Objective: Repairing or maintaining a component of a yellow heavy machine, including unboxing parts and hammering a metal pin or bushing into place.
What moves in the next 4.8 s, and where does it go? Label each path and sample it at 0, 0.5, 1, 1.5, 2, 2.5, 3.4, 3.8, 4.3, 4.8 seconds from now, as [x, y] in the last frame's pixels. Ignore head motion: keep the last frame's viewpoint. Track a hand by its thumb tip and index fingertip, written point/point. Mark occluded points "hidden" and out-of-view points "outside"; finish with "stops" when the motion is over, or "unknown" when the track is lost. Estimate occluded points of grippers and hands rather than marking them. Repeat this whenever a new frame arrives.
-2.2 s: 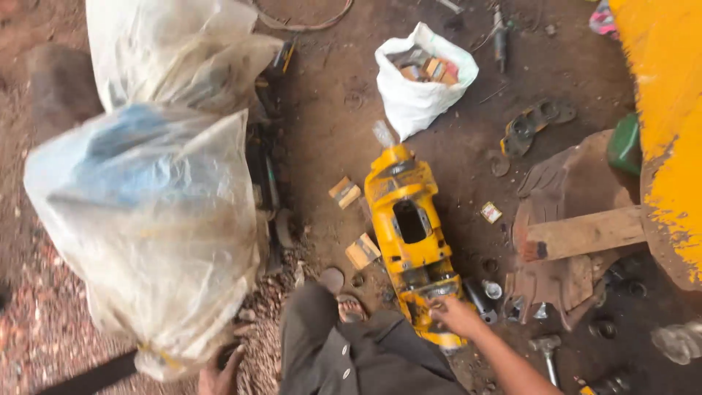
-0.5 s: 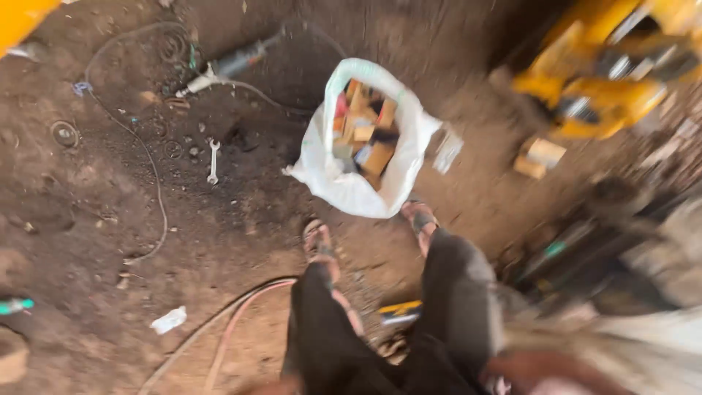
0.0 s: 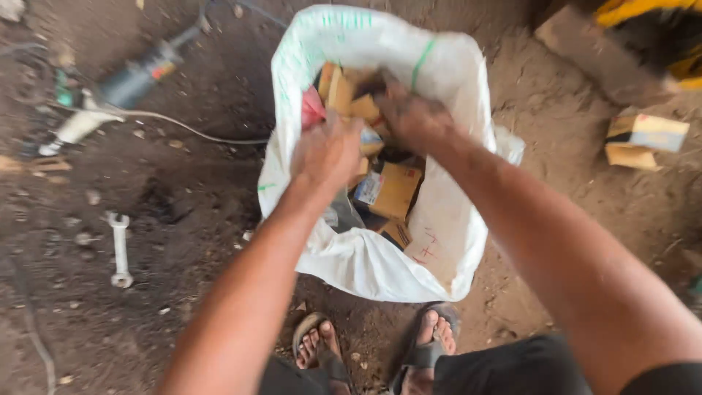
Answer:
white woven sack: [375, 159] [375, 159] [375, 159] [372, 182] [380, 187] stops
tan carton with pale label: [365, 140] outside [658, 215] stops
tan carton with black stripe: [367, 108] outside [645, 251] stops
tan carton with black stripe: [393, 190] [393, 190] [400, 201] [403, 157] [394, 146] [401, 152] [402, 141] [391, 140] [401, 163] [388, 148]
left hand: [351, 144]/[352, 116] [678, 191]/[676, 97] [391, 215]/[393, 165] [402, 194]/[382, 140] [393, 195]/[369, 97] [400, 167]/[378, 101] [388, 142]/[368, 86] [378, 155]/[355, 108] [395, 179]/[381, 136] [372, 151]/[366, 114]
right hand: [394, 129]/[380, 94] outside [592, 200]/[606, 192] [426, 139]/[427, 130] [430, 151]/[395, 105] [428, 121]/[413, 100] [430, 103]/[419, 88] [395, 150]/[408, 98] [402, 163]/[416, 133] [400, 175]/[424, 99]

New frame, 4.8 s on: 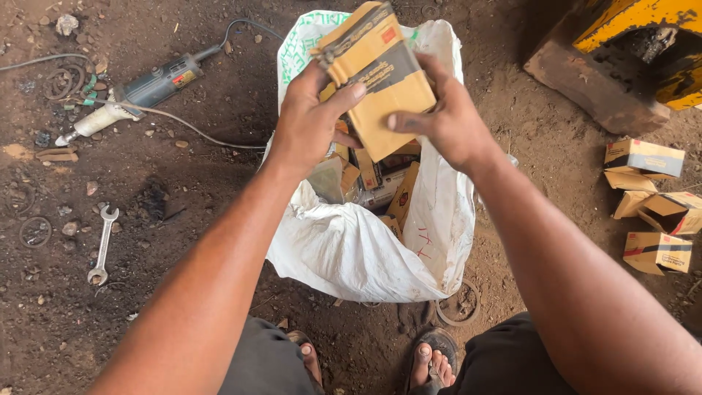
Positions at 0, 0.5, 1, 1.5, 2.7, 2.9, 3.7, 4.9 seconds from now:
tan carton with black stripe: [375, 79] [404, 51] [426, 87] outside hidden hidden hidden hidden
tan carton with white and blue label: [402, 133] [402, 133] [402, 133] [402, 133] [392, 114] [400, 96] [404, 99] hidden
left hand: [361, 90]/[358, 63] [359, 74]/[360, 55] [345, 130]/[347, 125] [383, 181]/[392, 139] [386, 159]/[371, 52] [389, 148]/[369, 39] [360, 111]/[357, 63] [366, 190]/[370, 184]
right hand: [389, 124]/[412, 49] [396, 99]/outside [424, 90]/[457, 38] [674, 128]/[701, 80] [443, 71]/[413, 83] [431, 65]/[399, 78] [435, 66]/[424, 61] [694, 102]/outside

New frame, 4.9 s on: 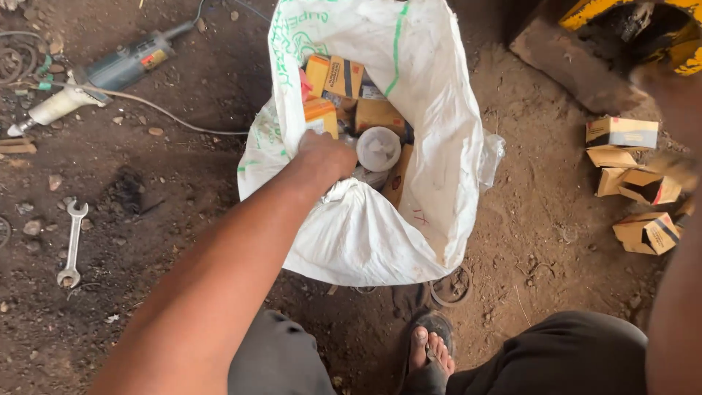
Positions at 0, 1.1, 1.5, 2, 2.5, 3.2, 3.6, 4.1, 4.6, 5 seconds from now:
white woven sack: [364, 143] [364, 143] [364, 143] [364, 143] [348, 157] [347, 145] [361, 133] [359, 168] [393, 194] [285, 277]
clear plastic packet of seals: hidden hidden [311, 110] [364, 70] [329, 145] [302, 122] stops
left hand: [342, 169]/[346, 163] [330, 173]/[330, 172] [292, 86]/[292, 68] [321, 47]/[316, 19] [337, 328]/[340, 301] [359, 232]/[342, 219] [252, 162]/[237, 149] [259, 187]/[240, 190] [229, 237]/[232, 226] [78, 314]/[90, 311]
right hand: [647, 70]/[668, 49] [500, 59]/[522, 21] [358, 69]/[352, 53] [394, 33]/[389, 8] [376, 180]/[370, 161] [395, 142]/[400, 136] [446, 64]/[465, 7] [454, 146]/[459, 148] [510, 200]/[492, 200] [379, 269]/[413, 222]

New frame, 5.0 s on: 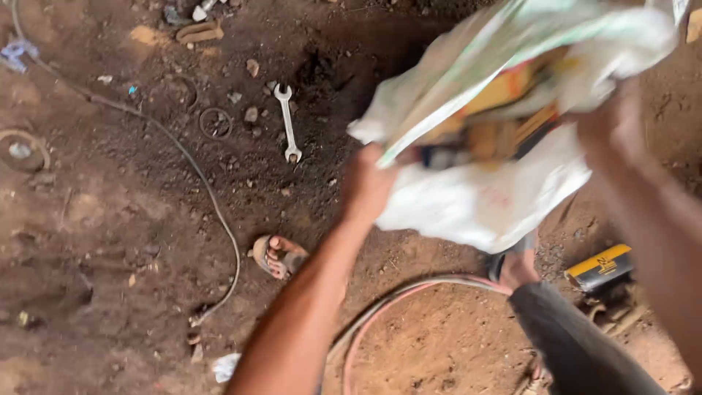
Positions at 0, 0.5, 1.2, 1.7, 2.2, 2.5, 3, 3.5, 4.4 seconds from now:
white woven sack: [505, 126] [397, 207] [370, 197] stops
small tan carton with black stripe: [490, 140] [490, 140] [418, 184] [381, 205] [383, 214] [384, 218] [368, 204] [370, 224] [388, 224]
left hand: [408, 159]/[401, 159] [306, 264]/[296, 249] [385, 257]/[377, 232] [385, 248]/[387, 216] [390, 263]/[390, 227] [385, 259]/[388, 223] [366, 255]/[365, 215] [377, 266]/[369, 227] [369, 251]/[373, 235]
right hand: [561, 114]/[606, 71] [483, 230]/[504, 182] [395, 238]/[390, 198] [391, 260]/[399, 218] [391, 273]/[405, 245] [390, 284]/[396, 253] [376, 254]/[381, 221] [380, 280]/[384, 245] [406, 284]/[418, 239]

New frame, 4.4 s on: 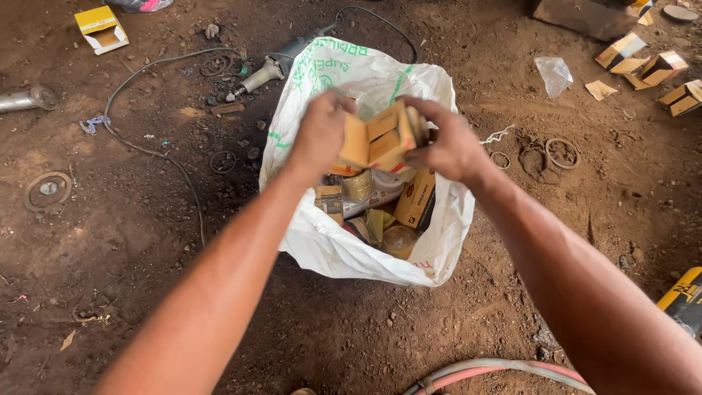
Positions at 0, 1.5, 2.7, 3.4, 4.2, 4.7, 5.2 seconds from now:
small tan carton with black stripe: [378, 139] hidden [617, 98] stops
tan carton with pale label: [329, 203] hidden [376, 142] [375, 145] [443, 68] [408, 133] [601, 187]
left hand: [356, 117]/[360, 120] [339, 204]/[347, 189] [369, 167]/[357, 129] [366, 169]/[361, 131] [316, 94]/[321, 104] [347, 153]/[334, 152] [344, 202]/[346, 197]
right hand: [405, 164]/[402, 97] [557, 75]/[565, 82] [386, 173]/[401, 132] [391, 170]/[404, 130] [440, 87]/[444, 78] [449, 93]/[451, 83] [387, 144]/[371, 143]

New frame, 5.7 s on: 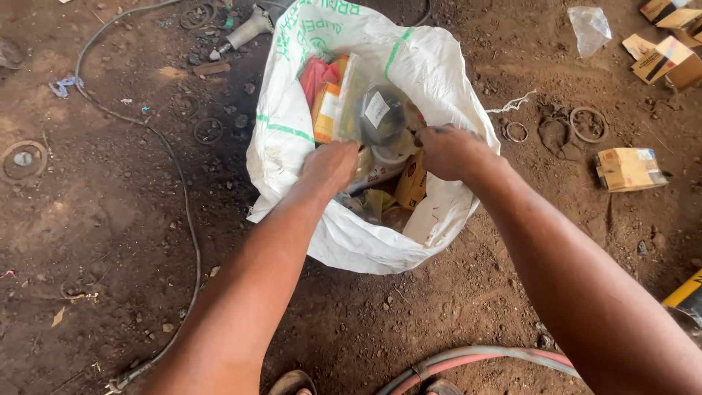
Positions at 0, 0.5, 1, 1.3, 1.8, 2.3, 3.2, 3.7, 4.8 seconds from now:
orange box with white label: [328, 112] [328, 112] [329, 119] [330, 123] [331, 130] [324, 100] [378, 99] [383, 97] [412, 86]
left hand: [343, 162]/[346, 159] [348, 162]/[340, 156] [335, 145]/[329, 121] [335, 154]/[322, 127] [337, 138]/[306, 118] [310, 94]/[293, 96] [346, 79]/[339, 107] [340, 63]/[331, 71] [375, 47]/[370, 57]
right hand: [427, 152]/[429, 142] [416, 165]/[413, 143] [404, 162]/[406, 120] [411, 176]/[413, 162] [400, 176]/[405, 144] [378, 125]/[369, 126] [418, 78]/[391, 95] [401, 67]/[405, 71] [448, 52]/[409, 73]

